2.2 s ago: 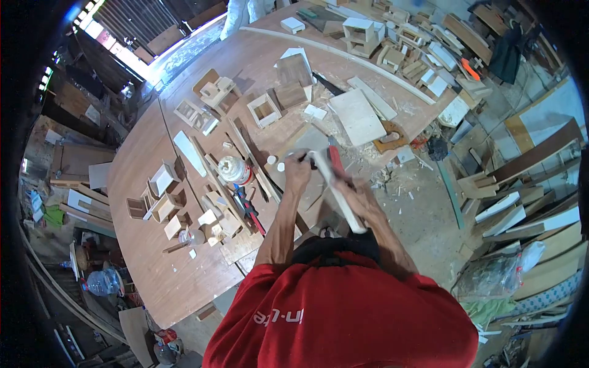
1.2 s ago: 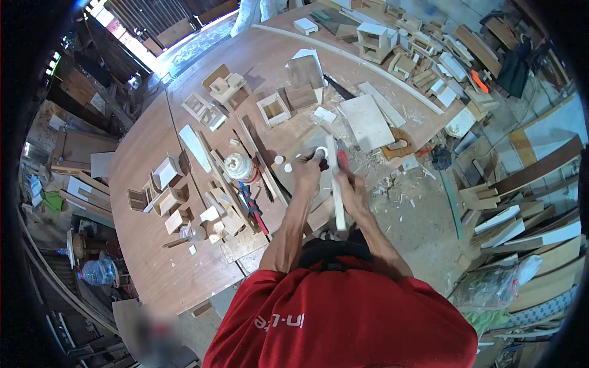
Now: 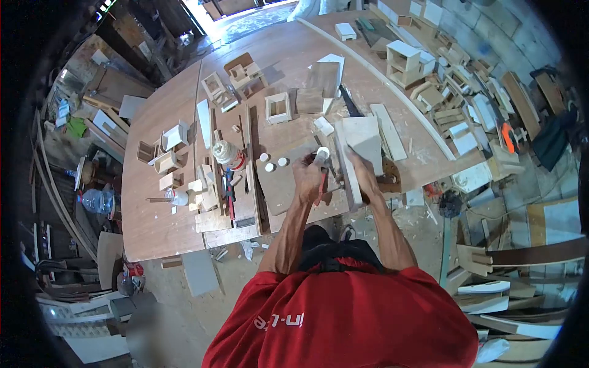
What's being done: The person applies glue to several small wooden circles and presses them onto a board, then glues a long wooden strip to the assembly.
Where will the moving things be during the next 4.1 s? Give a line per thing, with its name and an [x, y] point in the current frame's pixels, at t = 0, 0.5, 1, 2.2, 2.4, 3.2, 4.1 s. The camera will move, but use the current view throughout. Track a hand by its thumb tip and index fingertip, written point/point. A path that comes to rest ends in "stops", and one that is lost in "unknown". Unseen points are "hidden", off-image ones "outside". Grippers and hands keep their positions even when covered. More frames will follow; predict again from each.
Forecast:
wooden sanding block with maroon sandpaper: [348, 167] [324, 165] [319, 160] [316, 154] [309, 157] [301, 164] [302, 163]
small wooden disc: [323, 153] [313, 150] [302, 141] [300, 140] [299, 145] [292, 143] [293, 145]
left hand: [322, 152]/[325, 151] [311, 155]/[317, 154] [301, 144]/[306, 141] [299, 141]/[303, 142] [298, 143]/[303, 148] [291, 142]/[296, 140] [292, 145]/[297, 145]
right hand: [349, 148]/[341, 153] [321, 154]/[326, 157] [321, 140]/[311, 151] [314, 136]/[308, 149] [302, 152]/[313, 146] [297, 156]/[308, 143] [296, 151]/[309, 148]

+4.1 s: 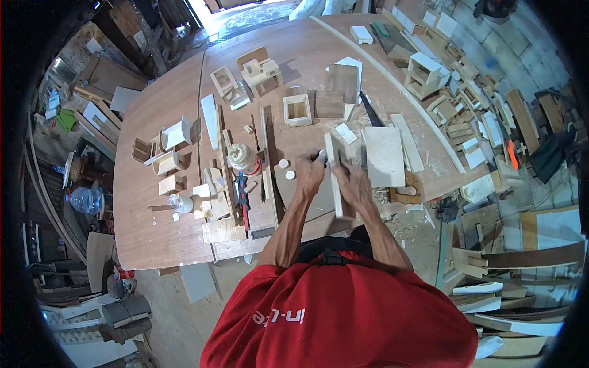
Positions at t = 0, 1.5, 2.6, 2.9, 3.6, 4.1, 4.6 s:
wooden sanding block with maroon sandpaper: [335, 175] [345, 175] [343, 179] [345, 170] [333, 180] [347, 175] [338, 176]
right hand: [333, 163]/[340, 158] [347, 155]/[333, 166] [341, 165]/[343, 161] [346, 155]/[342, 167] [333, 170]/[340, 161] [348, 154]/[336, 167] [336, 165]/[344, 161]

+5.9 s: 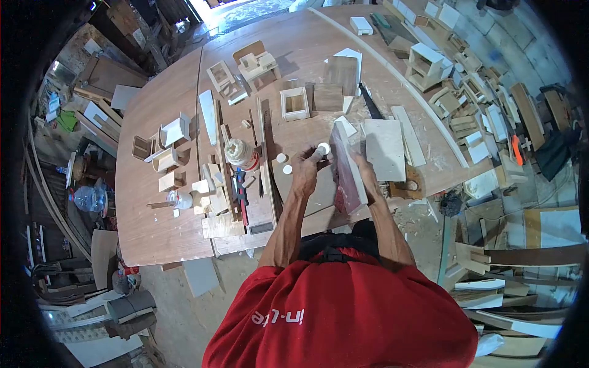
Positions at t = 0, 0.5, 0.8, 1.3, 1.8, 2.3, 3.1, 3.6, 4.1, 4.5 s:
wooden sanding block with maroon sandpaper: [347, 168] [343, 173] [353, 158] [343, 164] [347, 167] [349, 173] [340, 169] [344, 170] [352, 159] [342, 175]
small wooden disc: [323, 148] [323, 147] [327, 148] [324, 145] [326, 147] [311, 143] [324, 151] stops
left hand: [322, 148]/[324, 145] [322, 145]/[326, 144] [327, 151]/[330, 147] [322, 145]/[324, 140] [325, 145]/[328, 148] [308, 143]/[311, 142] [325, 149]/[328, 149] stops
right hand: [353, 149]/[338, 159] [342, 156]/[338, 172] [358, 140]/[345, 152] [349, 143]/[330, 154] [351, 145]/[335, 158] [353, 155]/[340, 162] [340, 152]/[341, 157] [347, 152]/[333, 163] [350, 141]/[342, 157] [341, 158]/[339, 159]

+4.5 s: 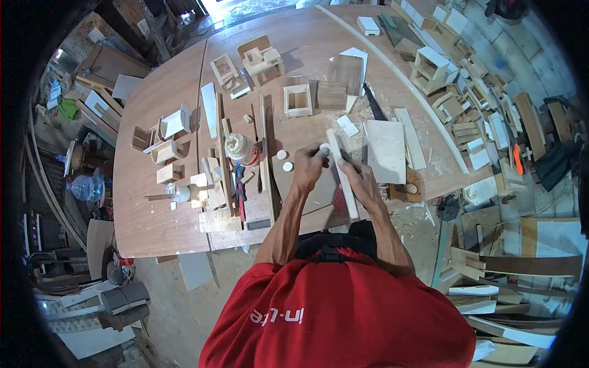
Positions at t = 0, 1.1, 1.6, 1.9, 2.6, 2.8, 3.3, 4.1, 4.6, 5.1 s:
wooden sanding block with maroon sandpaper: [343, 175] [351, 173] [342, 173] [349, 164] [341, 159] [337, 158] [337, 165] [343, 156] [346, 158] [345, 165]
left hand: [326, 150]/[330, 150] [326, 148]/[329, 145] [329, 149]/[334, 146] [331, 145]/[334, 143] [330, 148]/[335, 148] [325, 144]/[330, 144] [319, 137]/[321, 136] [327, 146]/[330, 145] [327, 142]/[332, 142] [329, 141]/[332, 142]
right hand: [342, 158]/[340, 159] [355, 154]/[342, 166] [342, 162]/[344, 161] [353, 138]/[334, 151] [341, 155]/[342, 157] [338, 145]/[338, 147] [336, 148]/[331, 156] [346, 137]/[333, 152] [349, 136]/[337, 149] [347, 148]/[342, 158]

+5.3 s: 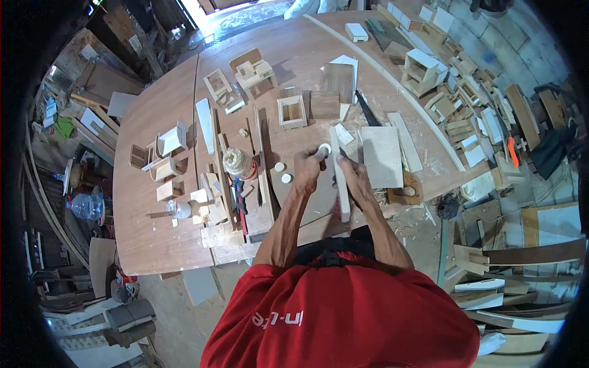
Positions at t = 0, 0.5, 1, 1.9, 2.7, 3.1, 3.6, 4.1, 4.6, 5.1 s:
wooden sanding block with maroon sandpaper: [340, 173] [348, 165] [341, 170] [341, 171] [334, 169] [312, 164] [318, 157] [345, 152] [351, 160] [347, 164]
small wooden disc: [324, 149] [331, 146] [328, 154] [324, 154] [317, 159] [297, 170] stops
left hand: [325, 149]/[328, 150] [331, 147]/[334, 143] [329, 151]/[331, 143] [317, 149]/[326, 153] [313, 162]/[313, 159] [287, 172]/[290, 164] [291, 191]/[276, 175] [298, 210]/[294, 200] [290, 190]/[278, 183] [290, 184]/[293, 184]
right hand: [341, 157]/[338, 156] [354, 142]/[335, 153] [343, 158]/[345, 152] [341, 155]/[335, 169] [328, 161]/[336, 153] [304, 159]/[316, 145] [309, 157]/[320, 140] [337, 149]/[352, 134] [344, 155]/[357, 145] [361, 147]/[340, 154]

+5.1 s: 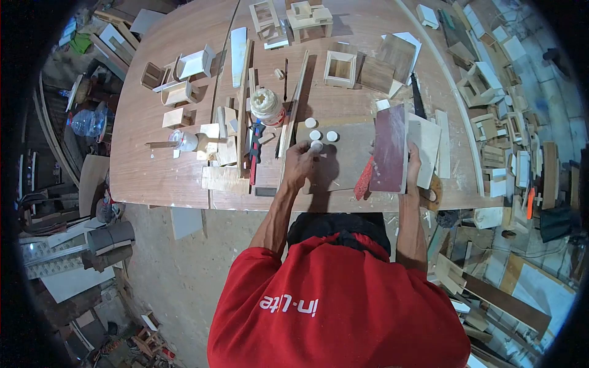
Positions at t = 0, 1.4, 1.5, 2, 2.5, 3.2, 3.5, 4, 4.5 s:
wooden sanding block with maroon sandpaper: [389, 149] [360, 172] [369, 158] [371, 162] [369, 157] [359, 142] [360, 142] [381, 147] [387, 150]
small wooden disc: [317, 145] [347, 149] [356, 155] [356, 142] [353, 138] [311, 141] hidden hidden hidden
left hand: [319, 147]/[321, 146] [346, 146]/[346, 146] [353, 154]/[354, 154] [355, 143]/[353, 141] [353, 137]/[351, 135] [316, 147]/[313, 134] [321, 144]/[314, 126] [319, 140]/[316, 127] [333, 139]/[330, 126]
right hand: [411, 138]/[385, 135] [362, 159]/[368, 148] [370, 143]/[367, 149] [378, 142]/[360, 155] [371, 146]/[368, 154] [353, 134]/[373, 127] [356, 134]/[374, 126] [380, 138]/[391, 137] [389, 140]/[396, 140]

